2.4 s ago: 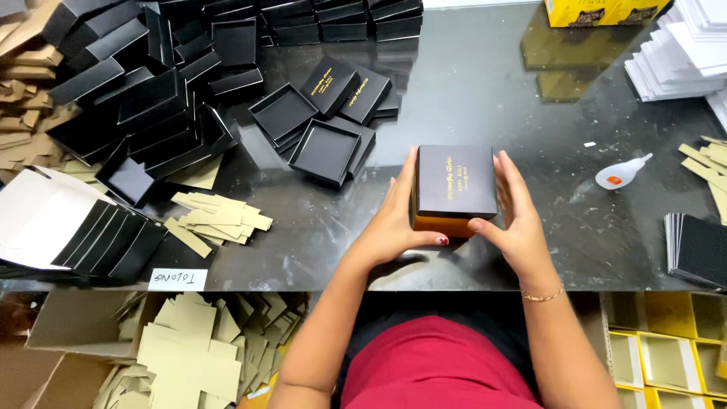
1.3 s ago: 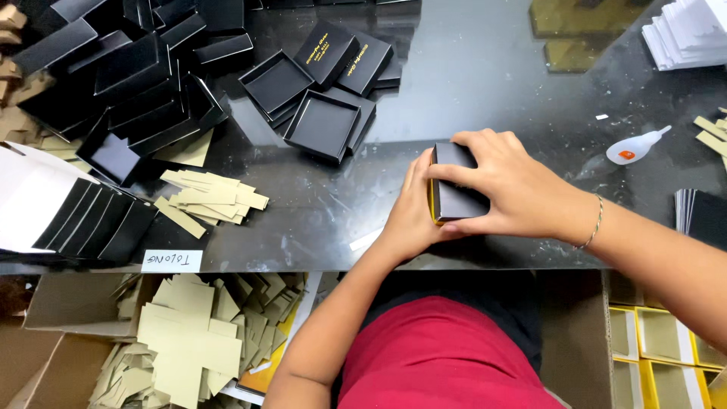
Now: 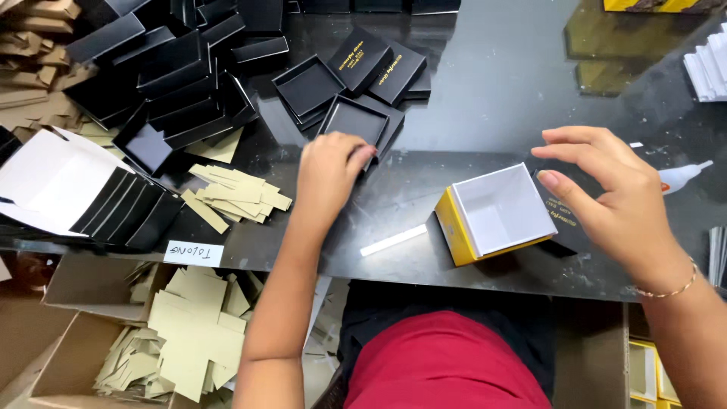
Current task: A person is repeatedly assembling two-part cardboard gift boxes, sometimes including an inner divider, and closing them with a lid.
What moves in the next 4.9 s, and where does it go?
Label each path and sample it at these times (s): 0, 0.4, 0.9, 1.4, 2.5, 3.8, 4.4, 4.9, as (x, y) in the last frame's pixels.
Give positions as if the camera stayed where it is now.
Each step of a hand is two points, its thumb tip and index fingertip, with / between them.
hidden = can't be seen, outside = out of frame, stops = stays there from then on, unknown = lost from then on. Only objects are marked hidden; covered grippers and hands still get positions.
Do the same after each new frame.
yellow gift box: (495, 216) (495, 216) (495, 216) (495, 216) (488, 228) (493, 223) stops
black lid with gold lettering: (358, 59) (358, 59) (358, 59) (381, 17) (512, 205) (535, 187) (554, 188) (536, 202)
shallow black lid tray: (308, 86) (316, 79) (374, 131) (366, 133) stops
left hand: (366, 153)/(355, 140) (311, 105)/(315, 105) (389, 109)/(369, 93) (406, 65)/(367, 1) (509, 271)/(447, 185) (509, 265)/(458, 185) (496, 269)/(443, 198) (518, 272)/(443, 205)
right hand: (545, 171)/(537, 154) (534, 176)/(524, 165) (505, 175)/(505, 143) (495, 170)/(491, 140) (507, 249)/(492, 180) (521, 224)/(502, 154) (540, 222)/(526, 155) (525, 252)/(520, 166)

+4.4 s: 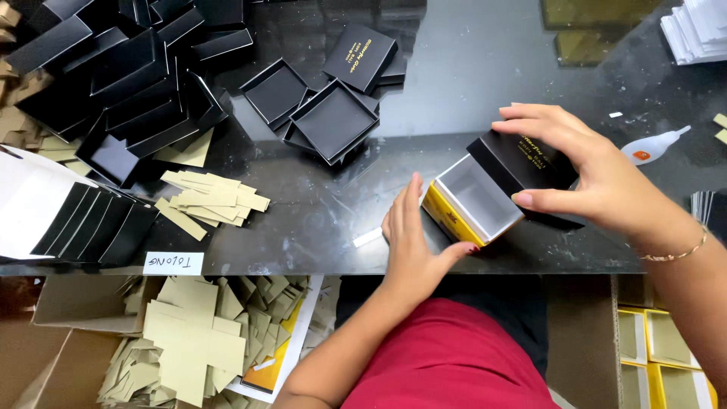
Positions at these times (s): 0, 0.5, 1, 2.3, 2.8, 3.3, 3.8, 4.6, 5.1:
yellow gift box: (470, 202) (470, 202) (481, 216) (478, 219) (497, 183) (460, 199) (459, 203) (461, 206) (468, 193)
black lid with gold lettering: (525, 161) (509, 176) (504, 176) (496, 191) (510, 236) (462, 244) (465, 248) (468, 250) (505, 232)
left hand: (477, 249)/(419, 180) (500, 249)/(419, 188) (480, 251)/(445, 150) (458, 197)/(462, 149) (476, 223)/(485, 181) (443, 284)/(449, 165) (452, 272)/(461, 208) (468, 266)/(459, 207) (474, 278)/(443, 167)
right hand: (516, 198)/(497, 129) (504, 229)/(493, 141) (529, 226)/(468, 152) (523, 250)/(457, 192) (567, 198)/(512, 173) (471, 276)/(483, 174) (472, 272)/(478, 197) (480, 267)/(478, 204) (531, 226)/(483, 163)

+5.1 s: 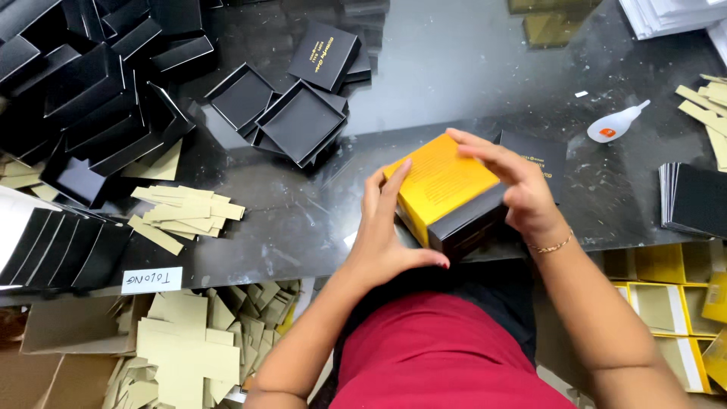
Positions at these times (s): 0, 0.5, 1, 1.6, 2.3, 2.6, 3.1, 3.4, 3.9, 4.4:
yellow gift box: (438, 185) (439, 186) (438, 181) (416, 161) (422, 215) (399, 204) (411, 211) (413, 226) (414, 227) (413, 210)
black lid with gold lettering: (474, 222) (461, 135) (444, 125) (415, 107) (432, 153) (413, 161) (410, 142) (425, 154) (437, 186) (488, 104)
left hand: (450, 269)/(412, 161) (437, 206)/(405, 161) (439, 175)/(406, 114) (399, 152)/(386, 120) (425, 201)/(403, 171) (388, 199)/(348, 154) (398, 197)/(356, 125) (400, 205)/(377, 133) (414, 243)/(389, 154) (409, 249)/(379, 151)
right hand: (499, 213)/(452, 154) (441, 164)/(441, 106) (438, 120)/(411, 98) (445, 177)/(453, 90) (440, 209)/(467, 161) (455, 209)/(462, 174) (472, 172)/(463, 142) (443, 220)/(443, 134) (426, 235)/(398, 176) (473, 112)/(486, 51)

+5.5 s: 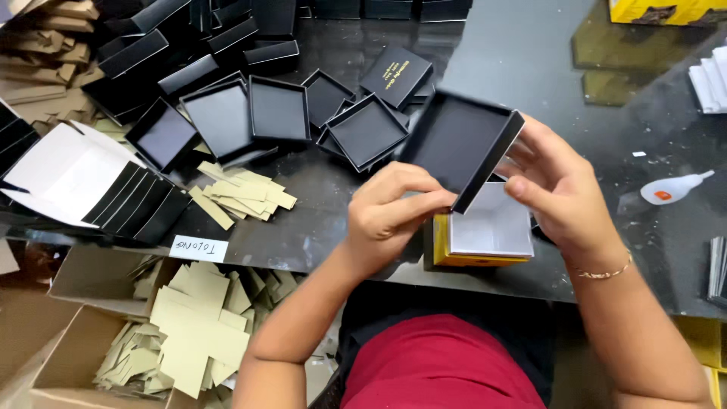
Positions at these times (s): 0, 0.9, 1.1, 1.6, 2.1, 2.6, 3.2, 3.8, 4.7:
black lid with gold lettering: (460, 148) (483, 177) (508, 172) (501, 212) (501, 216) (504, 205) (497, 197) (506, 204) (505, 200)
left hand: (438, 200)/(450, 196) (449, 186)/(450, 193) (459, 199)/(475, 178) (483, 275)/(445, 182) (488, 272)/(448, 180) stops
right hand: (509, 177)/(505, 116) (450, 240)/(541, 125) (488, 226)/(558, 98) (522, 257)/(465, 173) (529, 267)/(456, 188) (534, 254)/(455, 182) (534, 244)/(450, 187) (535, 255)/(461, 189) (544, 245)/(459, 181)

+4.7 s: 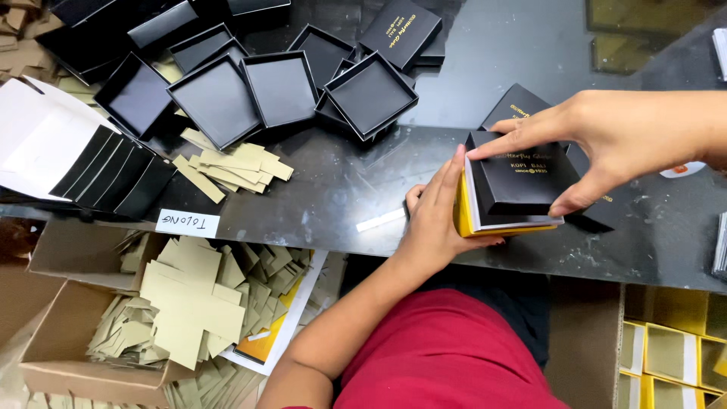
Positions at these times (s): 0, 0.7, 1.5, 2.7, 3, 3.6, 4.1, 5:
yellow gift box: (500, 207) (499, 210) (492, 212) (479, 209) (480, 203) (481, 205) (474, 187) (476, 191)
black lid with gold lettering: (523, 172) (523, 177) (549, 193) (527, 206) (528, 203) (496, 152) (489, 143) (507, 154)
left hand: (502, 246)/(458, 152) (504, 244)/(459, 152) (498, 262)/(499, 195) (490, 256)/(488, 197) (492, 251)/(491, 192) (452, 189)/(443, 138) (495, 204)/(429, 117) (473, 206)/(452, 111)
right hand: (561, 221)/(473, 151) (554, 224)/(470, 158) (590, 247)/(538, 159) (549, 276)/(516, 187) (538, 267)/(514, 184) (509, 228)/(505, 161) (493, 197)/(496, 150) (491, 201)/(480, 145)

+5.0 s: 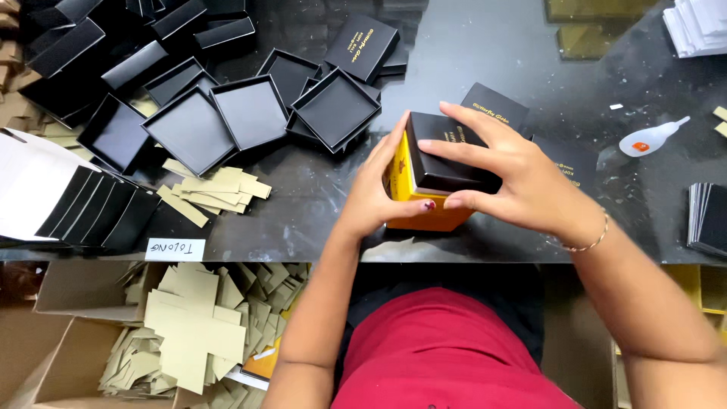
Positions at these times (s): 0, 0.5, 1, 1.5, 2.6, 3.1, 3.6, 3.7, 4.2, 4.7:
yellow gift box: (429, 191) (459, 199) (462, 207) (460, 211) (440, 212) (452, 219) (468, 177) (461, 179) (457, 189) (456, 192)
black lid with gold lettering: (454, 153) (512, 133) (495, 162) (497, 170) (458, 200) (471, 198) (472, 220) (469, 230) (458, 234) (457, 235)
left hand: (433, 205)/(405, 117) (451, 218)/(431, 154) (467, 223)/(451, 161) (462, 222)/(451, 169) (443, 252)/(423, 170) (456, 218)/(444, 145) (459, 241)/(450, 159) (448, 250)/(448, 181) (439, 264)/(450, 159) (444, 254)/(443, 178)
right hand: (446, 199)/(428, 147) (511, 148)/(485, 105) (497, 195)/(472, 143) (488, 210)/(472, 156) (445, 248)/(421, 210) (466, 241)/(483, 147) (485, 220)/(512, 161) (479, 244)/(490, 206) (474, 265)/(486, 159) (474, 262)/(479, 181)

